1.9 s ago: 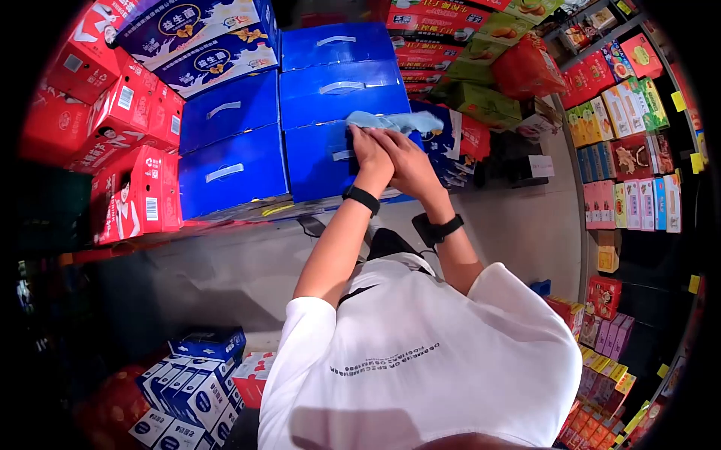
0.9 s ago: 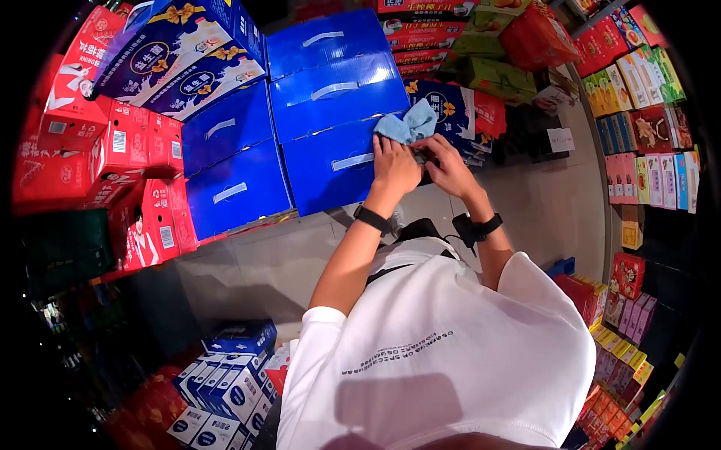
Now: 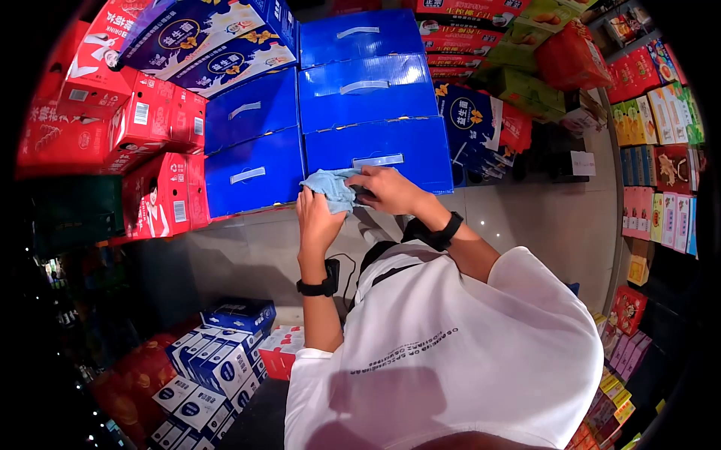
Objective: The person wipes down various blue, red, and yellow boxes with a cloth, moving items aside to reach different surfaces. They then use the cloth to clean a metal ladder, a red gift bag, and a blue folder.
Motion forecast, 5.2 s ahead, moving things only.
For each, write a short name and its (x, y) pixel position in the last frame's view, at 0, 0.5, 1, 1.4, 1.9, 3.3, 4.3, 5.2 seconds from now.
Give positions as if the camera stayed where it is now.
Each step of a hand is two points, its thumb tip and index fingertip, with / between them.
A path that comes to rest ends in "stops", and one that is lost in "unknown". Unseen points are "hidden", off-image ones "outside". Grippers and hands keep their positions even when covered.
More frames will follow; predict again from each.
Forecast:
light blue cleaning cloth: (333, 189) (413, 167) (390, 137) (342, 143) (358, 94) (343, 109) (337, 97) (356, 100)
left hand: (343, 199)/(326, 179) (417, 174)/(399, 166) (369, 151)/(369, 122) (322, 139)/(322, 120) (355, 111)/(352, 105) (331, 138)/(326, 106) (335, 116)/(327, 91) (364, 123)/(353, 109)
right hand: (365, 196)/(350, 180) (425, 182)/(419, 165) (401, 164)/(403, 143) (345, 169)/(336, 131) (358, 124)/(367, 101) (360, 127)/(357, 110) (358, 117)/(363, 108) (357, 93)/(362, 84)

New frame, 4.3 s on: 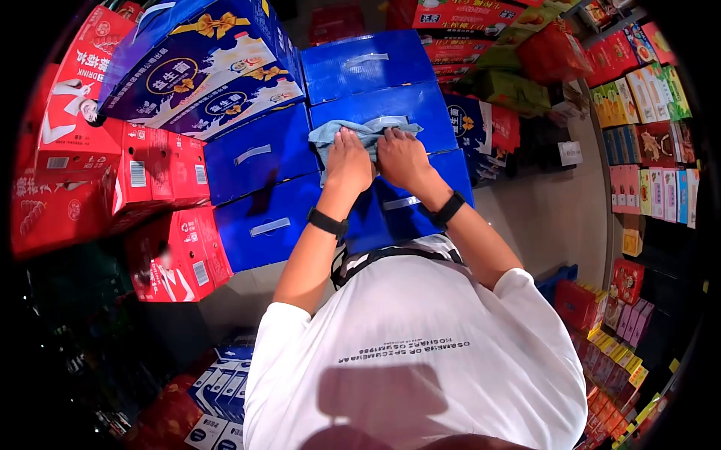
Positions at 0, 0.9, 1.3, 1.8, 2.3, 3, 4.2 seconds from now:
light blue cleaning cloth: (363, 137) (385, 141) (353, 143) (414, 114) (407, 115) (425, 122) (410, 182)
left hand: (362, 158)/(349, 131) (396, 167)/(381, 150) (361, 156)/(343, 127) (393, 115)/(399, 101) (394, 113)/(392, 105) (390, 125)/(393, 109) (400, 210)/(402, 194)
right hand: (387, 158)/(390, 148) (385, 134)/(389, 125) (362, 126)/(367, 119) (443, 145)/(439, 119) (402, 133)/(405, 117) (411, 147)/(418, 132) (433, 205)/(422, 183)

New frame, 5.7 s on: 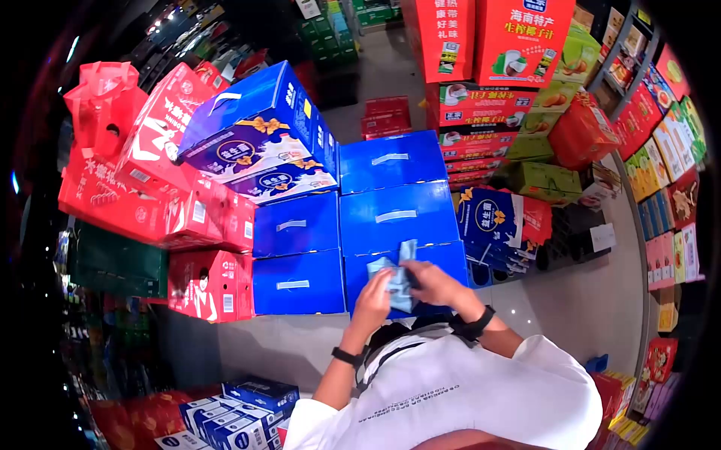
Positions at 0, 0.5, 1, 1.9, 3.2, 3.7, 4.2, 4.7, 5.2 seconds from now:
light blue cleaning cloth: (397, 278) (421, 272) (347, 295) (322, 279) (325, 263) (325, 249) (310, 226) (316, 211) (293, 218)
left hand: (376, 290)/(383, 272) (421, 288)/(428, 266) (327, 306)/(328, 286) (316, 286)/(312, 263) (318, 263)/(316, 241) (308, 276)/(313, 259) (293, 243)/(292, 224) (291, 238)/(296, 227) (291, 249)/(294, 232)
right hand: (407, 290)/(393, 266) (441, 298)/(435, 289) (353, 312)/(344, 291) (327, 320)/(321, 300) (345, 296)/(337, 264) (327, 292)/(321, 263) (321, 254)/(324, 241) (315, 241)/(319, 230) (295, 250)/(290, 228)

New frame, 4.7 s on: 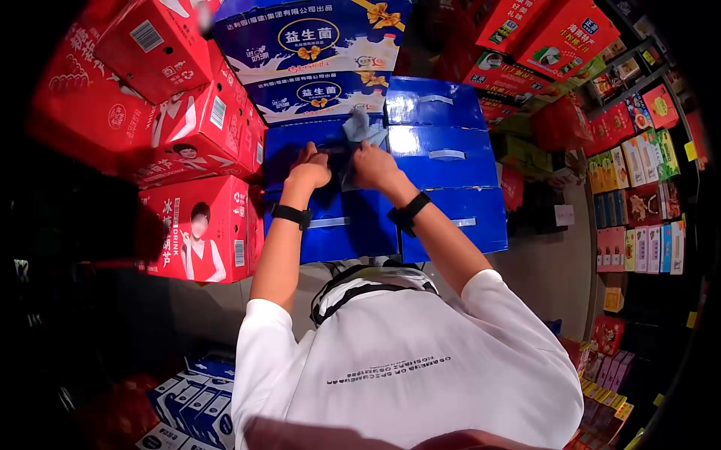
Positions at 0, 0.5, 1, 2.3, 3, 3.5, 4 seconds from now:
light blue cleaning cloth: (362, 137) (329, 142) (339, 146) (345, 203) (346, 200) (297, 223) (413, 229)
left hand: (322, 167)/(324, 156) (324, 180)/(322, 160) (330, 160)/(328, 135) (333, 232)/(331, 208) (357, 233)/(343, 202) (303, 256)/(282, 235) (417, 252)/(401, 225)
right hand: (357, 172)/(359, 160) (328, 181)/(321, 155) (336, 178)/(333, 151) (360, 239)/(342, 211) (356, 237)/(347, 203) (324, 264)/(296, 243) (447, 253)/(432, 242)

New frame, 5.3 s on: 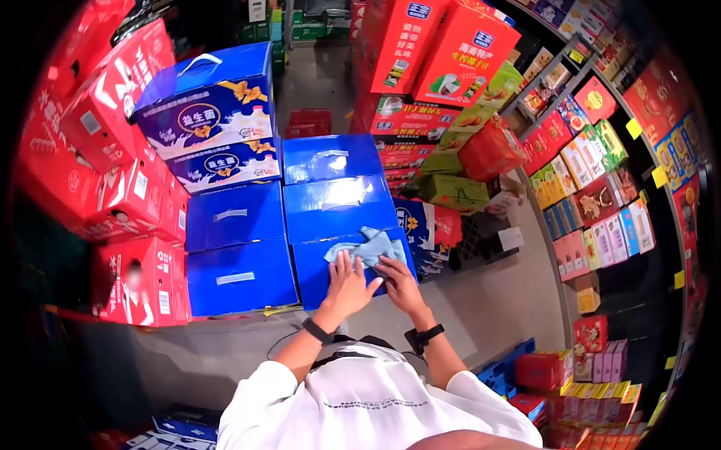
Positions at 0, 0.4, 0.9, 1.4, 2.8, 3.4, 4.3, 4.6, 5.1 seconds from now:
light blue cleaning cloth: (367, 249) (336, 249) (364, 238) (354, 241) (331, 185) (333, 156) (309, 154) (297, 158) (361, 143)
left hand: (381, 282)/(358, 257) (341, 276)/(323, 261) (368, 257)/(347, 245) (371, 268)/(347, 239) (327, 190)/(322, 176) (344, 159)/(340, 144) (324, 184)/(306, 163) (322, 195)/(305, 177) (323, 193)/(305, 175)
right hand: (390, 280)/(380, 264) (352, 285)/(342, 264) (373, 276)/(369, 248) (386, 254)/(391, 232) (355, 229)/(364, 208) (333, 223)/(342, 202) (318, 162)/(312, 154) (300, 172)/(293, 160) (371, 157)/(364, 147)

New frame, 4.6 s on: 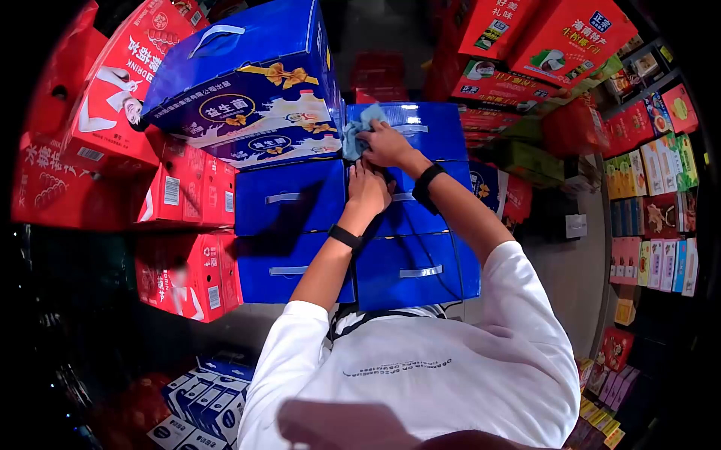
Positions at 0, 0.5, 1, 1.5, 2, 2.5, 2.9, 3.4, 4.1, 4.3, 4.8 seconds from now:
light blue cleaning cloth: (363, 130) (442, 112) (361, 147) (446, 170) (420, 182) (362, 210) (405, 236) (409, 253) (430, 281) (391, 289) (419, 269)
left hand: (391, 180)/(372, 155) (393, 178)/(372, 153) (400, 207)/(394, 181) (397, 235)/(401, 201) (400, 229)/(394, 198) (350, 232)/(350, 206) (396, 263)/(397, 233) (383, 263)/(382, 248) (393, 292)/(390, 280) (384, 283)/(391, 262) (397, 292)/(395, 274)
right hand: (366, 149)/(357, 132) (453, 131)/(446, 117) (376, 166)/(364, 155) (443, 199)/(446, 182) (440, 209)/(438, 191) (364, 250)/(351, 229) (421, 252)/(409, 242) (385, 297)/(393, 274) (422, 314)/(420, 298) (413, 320)/(405, 310) (410, 301)/(413, 286)

